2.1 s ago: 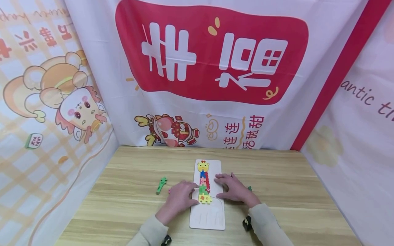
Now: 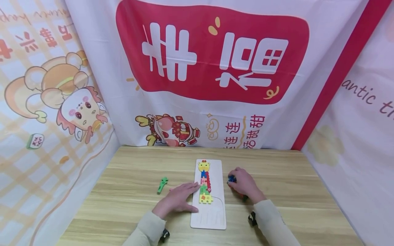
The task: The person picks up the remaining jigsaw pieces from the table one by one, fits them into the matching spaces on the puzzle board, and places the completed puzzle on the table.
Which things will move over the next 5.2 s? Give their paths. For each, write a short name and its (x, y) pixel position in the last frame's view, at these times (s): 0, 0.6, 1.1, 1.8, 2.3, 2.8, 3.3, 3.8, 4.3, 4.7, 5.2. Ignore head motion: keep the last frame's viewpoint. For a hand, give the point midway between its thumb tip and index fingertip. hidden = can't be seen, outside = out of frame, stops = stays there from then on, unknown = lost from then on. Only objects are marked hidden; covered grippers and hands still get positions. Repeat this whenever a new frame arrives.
blue jigsaw piece: (231, 179) (235, 172) (232, 171) (235, 169) (235, 169) (231, 170) (230, 172) (229, 172) (227, 176) (225, 179) (223, 182)
right hand: (225, 179) (228, 172) (227, 171) (230, 165) (228, 167) (229, 168) (227, 170) (225, 172) (223, 175) (222, 177) (219, 181)

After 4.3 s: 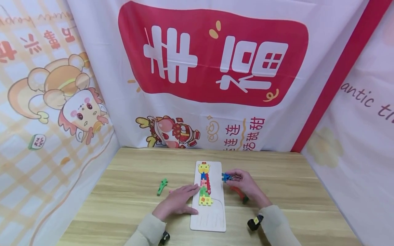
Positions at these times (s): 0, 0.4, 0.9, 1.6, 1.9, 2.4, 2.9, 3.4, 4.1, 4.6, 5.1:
blue jigsaw piece: (227, 178) (225, 180) (223, 184) (217, 194) (216, 199) (216, 200) stops
right hand: (222, 177) (222, 179) (219, 183) (214, 194) (214, 198) (213, 201) (213, 203) (213, 203) (214, 203) (213, 203) (215, 191)

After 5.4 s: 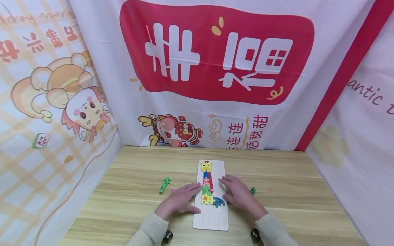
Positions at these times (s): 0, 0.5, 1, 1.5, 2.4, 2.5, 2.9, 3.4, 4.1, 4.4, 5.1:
pink leg jigsaw piece: hidden hidden hidden (178, 196) (179, 200) (178, 201) (178, 200) (178, 199) (181, 197) (183, 197) (187, 201)

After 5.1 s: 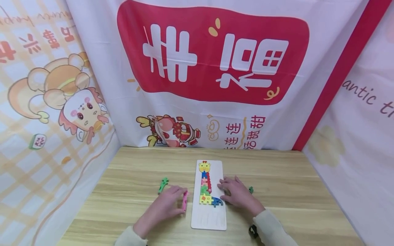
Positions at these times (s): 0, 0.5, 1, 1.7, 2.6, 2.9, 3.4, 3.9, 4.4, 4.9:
pink leg jigsaw piece: (185, 201) (197, 210) (201, 213) stops
left hand: (183, 200) (196, 209) (200, 212) (200, 214) (195, 207) (192, 194) (194, 201) (193, 200) (174, 183) (164, 190)

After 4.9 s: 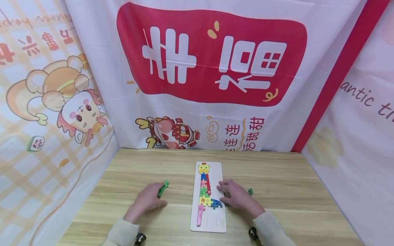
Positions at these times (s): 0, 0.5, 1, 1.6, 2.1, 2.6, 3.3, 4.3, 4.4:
light green leg jigsaw piece: (163, 189) (167, 191) (169, 192) (171, 192) (171, 193) (175, 188) (179, 187) (199, 204) (201, 207)
left hand: (163, 192) (167, 194) (167, 193) (169, 192) (170, 193) (173, 188) (178, 188) (198, 205) (200, 207)

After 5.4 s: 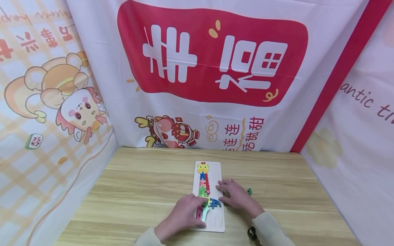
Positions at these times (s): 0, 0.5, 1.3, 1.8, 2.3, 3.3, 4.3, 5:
left hand: (204, 212) (204, 214) (205, 215) (205, 215) (205, 215) (201, 209) (193, 203) unknown

